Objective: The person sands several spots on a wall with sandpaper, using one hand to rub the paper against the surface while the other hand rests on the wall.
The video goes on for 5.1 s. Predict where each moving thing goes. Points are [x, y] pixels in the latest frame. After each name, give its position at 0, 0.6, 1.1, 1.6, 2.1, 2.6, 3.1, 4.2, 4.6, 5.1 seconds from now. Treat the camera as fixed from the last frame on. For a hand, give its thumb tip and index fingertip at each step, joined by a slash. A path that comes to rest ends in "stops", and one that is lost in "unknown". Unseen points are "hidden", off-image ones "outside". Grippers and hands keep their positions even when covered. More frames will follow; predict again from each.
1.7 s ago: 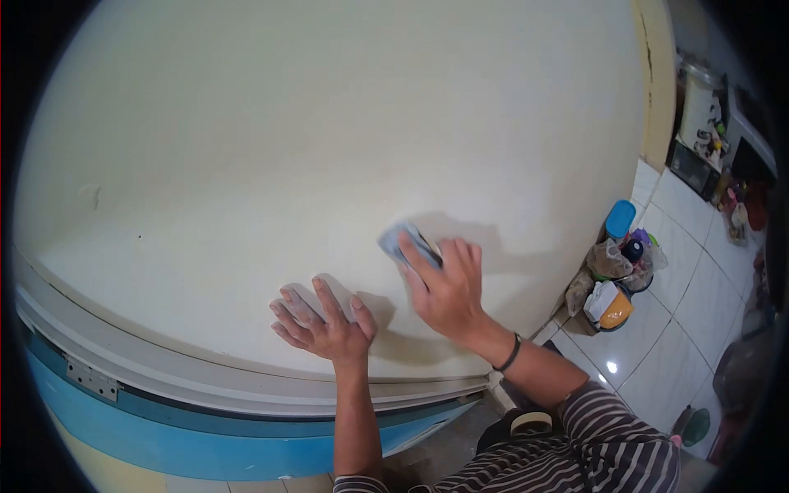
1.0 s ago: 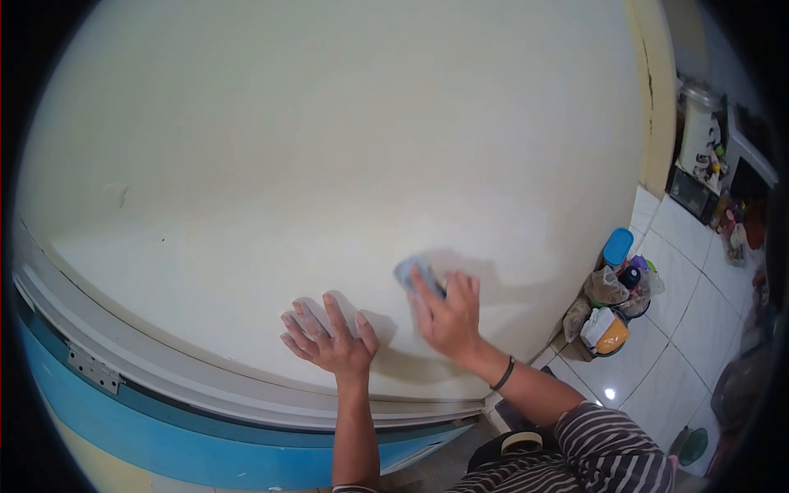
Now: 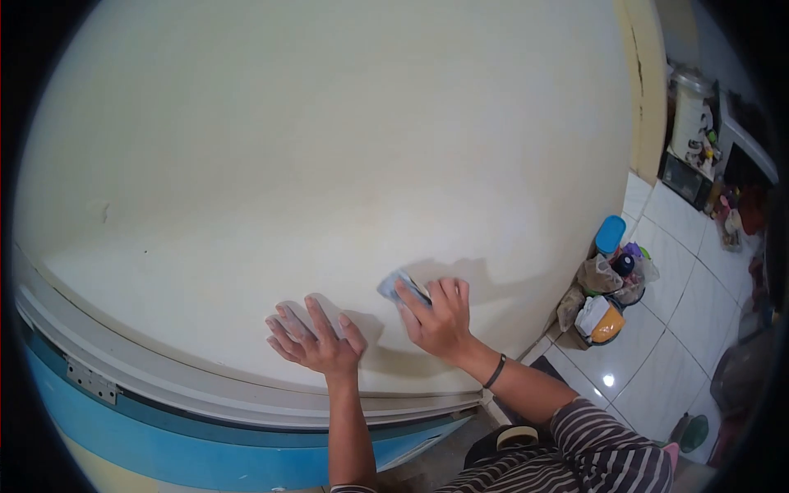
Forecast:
folded gray sandpaper: [401, 288] [387, 256] [392, 245] [395, 224] [374, 280] [391, 281] [401, 240] [391, 268] [407, 260] [402, 224]
right hand: [407, 305]/[399, 279] [389, 279]/[382, 248] [391, 270]/[385, 237] [388, 257]/[383, 223] [380, 300]/[367, 275] [398, 300]/[389, 273] [390, 271]/[388, 240] [388, 290]/[385, 261] [404, 283]/[400, 258] [404, 252]/[397, 223]

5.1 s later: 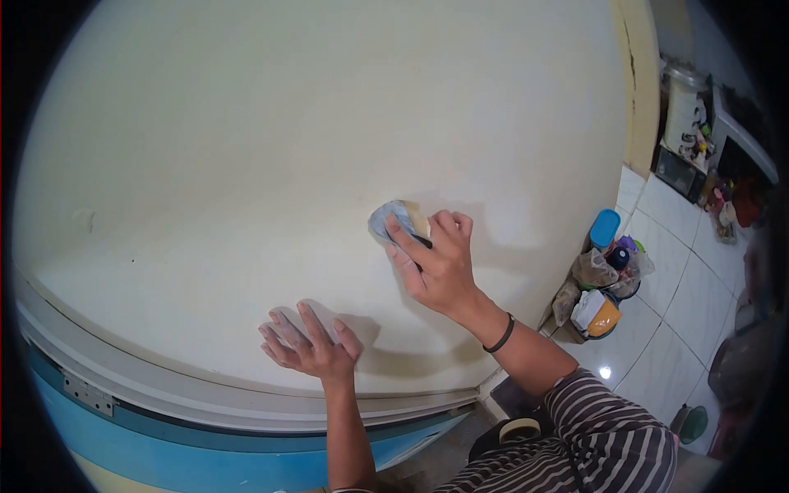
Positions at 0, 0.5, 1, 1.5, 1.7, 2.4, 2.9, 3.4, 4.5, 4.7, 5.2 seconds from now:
folded gray sandpaper: [396, 223] [409, 240] [426, 261] [430, 262] [404, 225] [427, 261] [397, 267] [389, 252] [415, 280] [399, 259] [406, 272]
right hand: [399, 252]/[390, 222] [413, 266]/[406, 239] [423, 279]/[416, 253] [429, 280]/[423, 256] [406, 251]/[398, 224] [421, 275]/[416, 251] [397, 287]/[390, 262] [388, 276]/[380, 247] [415, 297]/[409, 275] [400, 279]/[393, 255] [405, 292]/[399, 266]

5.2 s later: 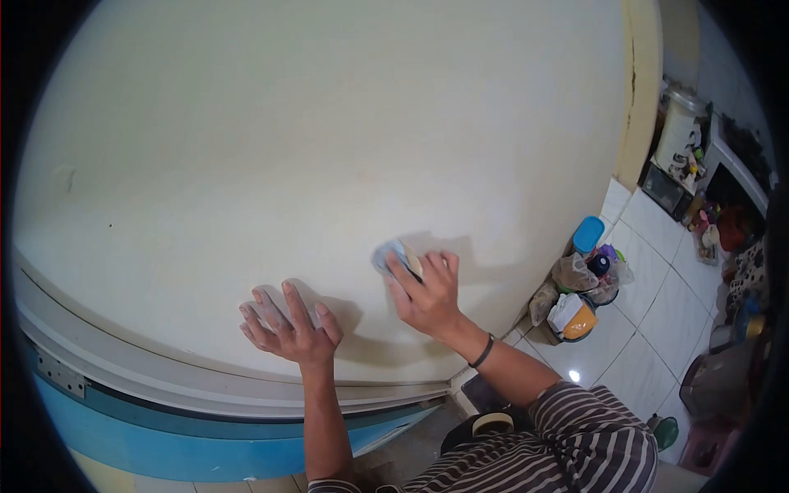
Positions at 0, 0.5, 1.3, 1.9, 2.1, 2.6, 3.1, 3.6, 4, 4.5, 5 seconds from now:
folded gray sandpaper: [394, 259] [410, 277] [384, 236] [425, 254] [397, 214] [393, 216] [377, 189] [407, 155] [410, 128] [465, 122] [467, 96]
left hand: [314, 306]/[284, 281] [313, 305]/[284, 280] [314, 305]/[289, 279] [336, 313]/[300, 285] [367, 304]/[299, 269] [390, 284]/[296, 276] [379, 280]/[282, 269] [394, 275]/[268, 254] [387, 281]/[259, 270] [388, 272]/[255, 256] [389, 267]/[257, 244]
right hand: [392, 279]/[389, 252] [406, 291]/[403, 268] [382, 257]/[375, 232] [418, 277]/[414, 248] [398, 240]/[389, 205] [397, 243]/[388, 206] [378, 222]/[373, 177] [411, 187]/[400, 139] [425, 158]/[412, 113] [465, 152]/[456, 110] [468, 121]/[456, 80]

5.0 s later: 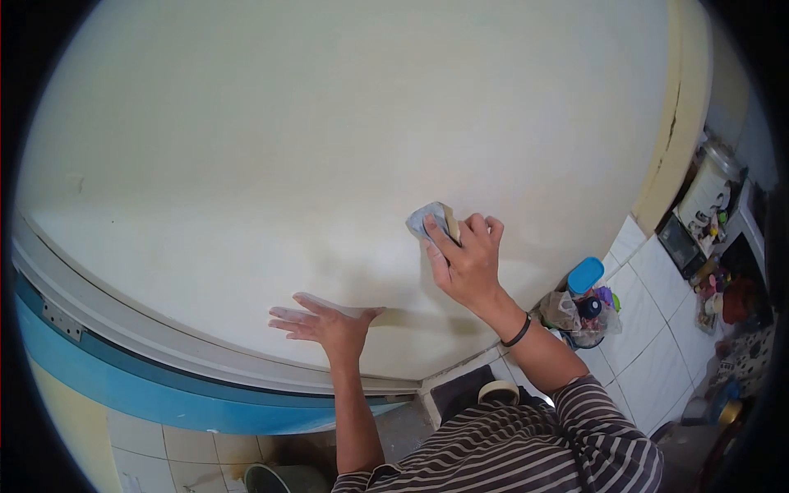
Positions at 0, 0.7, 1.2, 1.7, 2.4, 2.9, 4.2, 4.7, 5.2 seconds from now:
folded gray sandpaper: [432, 223] [394, 186] [380, 221] [373, 224] [335, 190] [335, 229] [296, 371] [220, 341] [157, 326]
right hand: [430, 240]/[423, 214] [401, 214]/[393, 183] [383, 240]/[373, 210] [377, 246]/[364, 220] [346, 221]/[329, 187] [343, 249]/[326, 224] [313, 370]/[291, 317] [295, 260]/[261, 241] [297, 258]/[263, 241]

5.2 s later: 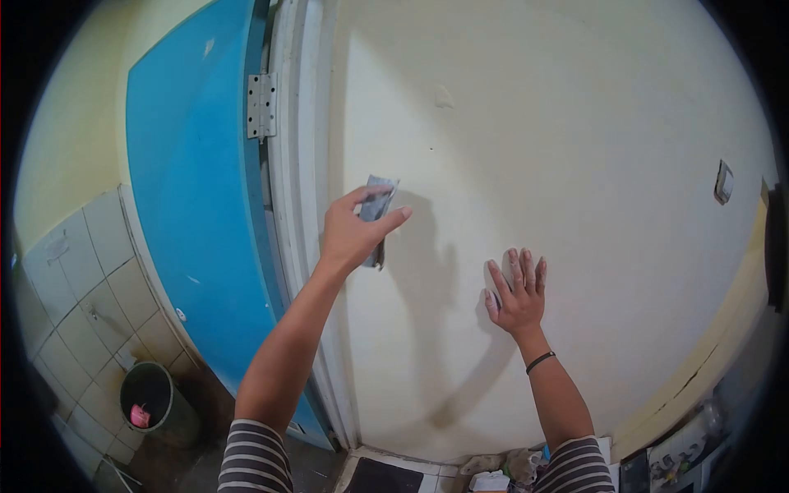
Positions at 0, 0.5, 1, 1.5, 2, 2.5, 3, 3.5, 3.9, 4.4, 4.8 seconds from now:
folded gray sandpaper: [376, 219] [403, 127] [405, 158] [398, 142] [362, 179] [352, 189] [354, 180] [415, 189] [451, 147] [453, 170] [450, 165]
left hand: [398, 209]/[388, 195] [418, 136]/[421, 114] [412, 176]/[418, 151] [406, 162]/[407, 139] [374, 188]/[371, 167] [366, 196]/[361, 177] [368, 189]/[365, 170] [422, 208]/[426, 183] [455, 165]/[460, 139] [455, 192]/[463, 168] [452, 186]/[459, 162]
right hand: [490, 288]/[489, 261] [491, 288]/[490, 261] [491, 290]/[490, 263] [493, 284]/[488, 257] [502, 237]/[501, 202] stops

